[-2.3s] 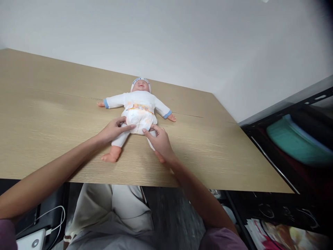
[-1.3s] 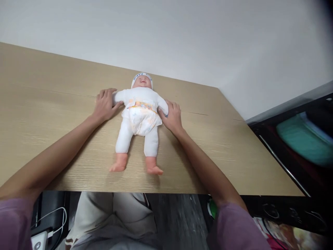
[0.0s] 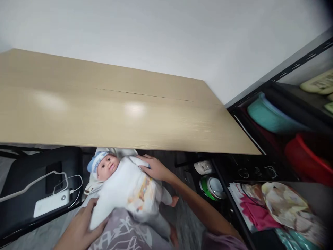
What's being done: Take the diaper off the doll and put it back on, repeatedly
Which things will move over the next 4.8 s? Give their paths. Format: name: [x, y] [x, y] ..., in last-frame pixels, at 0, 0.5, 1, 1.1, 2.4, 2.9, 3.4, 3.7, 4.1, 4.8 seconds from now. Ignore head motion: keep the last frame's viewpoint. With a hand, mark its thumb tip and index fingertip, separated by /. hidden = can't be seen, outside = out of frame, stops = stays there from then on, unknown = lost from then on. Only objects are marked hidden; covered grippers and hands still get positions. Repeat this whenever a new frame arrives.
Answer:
baby doll in white outfit: [131, 189] [131, 189] [130, 190] [131, 187] [128, 188] [119, 200] [118, 198] [121, 198] [123, 194] [141, 185]
white diaper with orange print: [145, 196] [145, 196] [146, 192] [146, 192] [163, 213] hidden hidden hidden hidden hidden
left hand: [104, 220]/[104, 206] [127, 200]/[134, 185] [133, 193]/[135, 190] [133, 193]/[132, 193] [155, 194]/[163, 184] [146, 206]/[153, 197] [151, 219]/[160, 209] [156, 234]/[159, 210] [99, 200]/[94, 187] [99, 185]/[97, 159]
right hand: [139, 167]/[134, 157] [141, 174]/[142, 174] [148, 159]/[149, 160] [146, 162]/[145, 160] [153, 209]/[156, 204] unknown

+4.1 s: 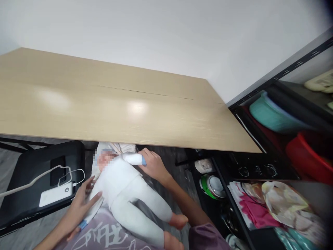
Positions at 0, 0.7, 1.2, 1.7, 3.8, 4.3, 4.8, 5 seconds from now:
baby doll in white outfit: [124, 186] [141, 175] [140, 127] [138, 113] [136, 83] stops
white diaper with orange print: hidden hidden hidden hidden [133, 154] [131, 164] [134, 169] [133, 158]
left hand: [101, 191]/[96, 179] [101, 175]/[99, 151] [121, 120]/[116, 111] [122, 106]/[115, 103] unknown
right hand: [139, 161]/[138, 156] [171, 151]/[174, 146] [162, 122]/[167, 124] [157, 110]/[162, 112] [160, 141]/[155, 133] [136, 159]/[137, 156] [144, 179]/[154, 183] [141, 160]/[145, 158]

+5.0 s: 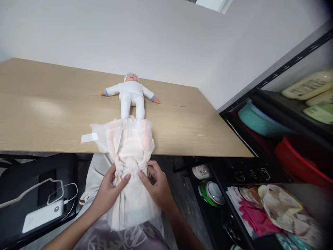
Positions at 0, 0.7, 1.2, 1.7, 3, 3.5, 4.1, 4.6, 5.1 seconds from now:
baby doll in white outfit: [132, 93] [132, 93] [132, 93] [133, 94] [135, 81] [130, 82] [130, 90] stops
white diaper with orange print: [130, 172] [130, 166] [128, 152] [128, 149] hidden [131, 116] [130, 115] [130, 115] [132, 113]
left hand: [131, 172]/[128, 162] [127, 176]/[126, 169] [114, 120]/[124, 112] [137, 124]/[142, 124] [141, 84]/[141, 78] [138, 99]/[139, 92] [115, 117]/[124, 113] [115, 117]/[124, 117] [122, 115]/[124, 116]
right hand: [138, 172]/[142, 170] [121, 152]/[124, 135] [121, 150]/[122, 136] [124, 150]/[123, 134] unknown

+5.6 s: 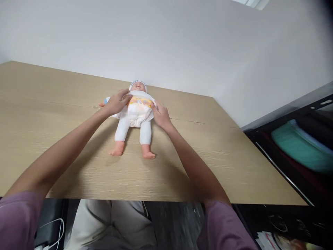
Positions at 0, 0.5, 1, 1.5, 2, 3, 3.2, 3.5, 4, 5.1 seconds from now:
white diaper with orange print: [139, 110] [138, 119] [140, 127] [138, 127] [137, 127] [133, 126] [132, 127] [134, 129] [134, 126] [137, 126]
left hand: [131, 97]/[129, 100] [132, 102]/[122, 109] [150, 113]/[148, 111] [153, 127]/[152, 115] [151, 126]/[152, 109] [117, 124]/[107, 126] [115, 119]/[106, 123] [132, 107]/[125, 115] [131, 110]/[125, 113] [134, 138]/[126, 140]
right hand: [150, 102]/[148, 107] [147, 107]/[146, 114] [159, 125]/[161, 127] [157, 126]/[162, 132] [147, 110]/[150, 116] [131, 110]/[128, 107] [125, 113]/[121, 103] [123, 116]/[124, 101] [132, 111]/[129, 100] [137, 141]/[139, 141]

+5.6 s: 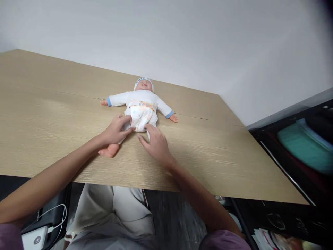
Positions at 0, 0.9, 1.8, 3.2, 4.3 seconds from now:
baby doll in white outfit: [142, 106] [142, 106] [142, 106] outside outside
white diaper with orange print: [141, 117] [141, 118] [141, 117] outside outside
left hand: [136, 128]/[129, 128] [138, 124]/[135, 124] [127, 117]/[127, 117] outside outside
right hand: [139, 135]/[141, 130] [143, 127]/[146, 132] [158, 126]/[155, 125] [152, 233]/[144, 207] [152, 220]/[150, 203]

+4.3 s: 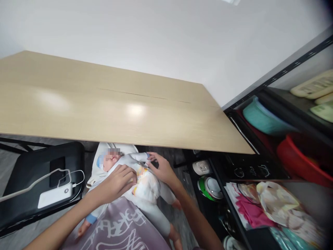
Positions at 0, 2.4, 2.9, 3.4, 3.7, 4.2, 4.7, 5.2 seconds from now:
baby doll in white outfit: [132, 181] [122, 183] [121, 183] [120, 185] [122, 186] [118, 189] [125, 186] [140, 131]
white diaper with orange print: [146, 185] hidden hidden [124, 145] [124, 145] [124, 145] hidden hidden
left hand: [134, 184]/[134, 185] [145, 201]/[151, 187] [146, 202]/[152, 187] [146, 207]/[151, 191] [151, 215]/[151, 194] [97, 192]/[95, 180] [96, 181]/[90, 165] [121, 123]/[116, 119]

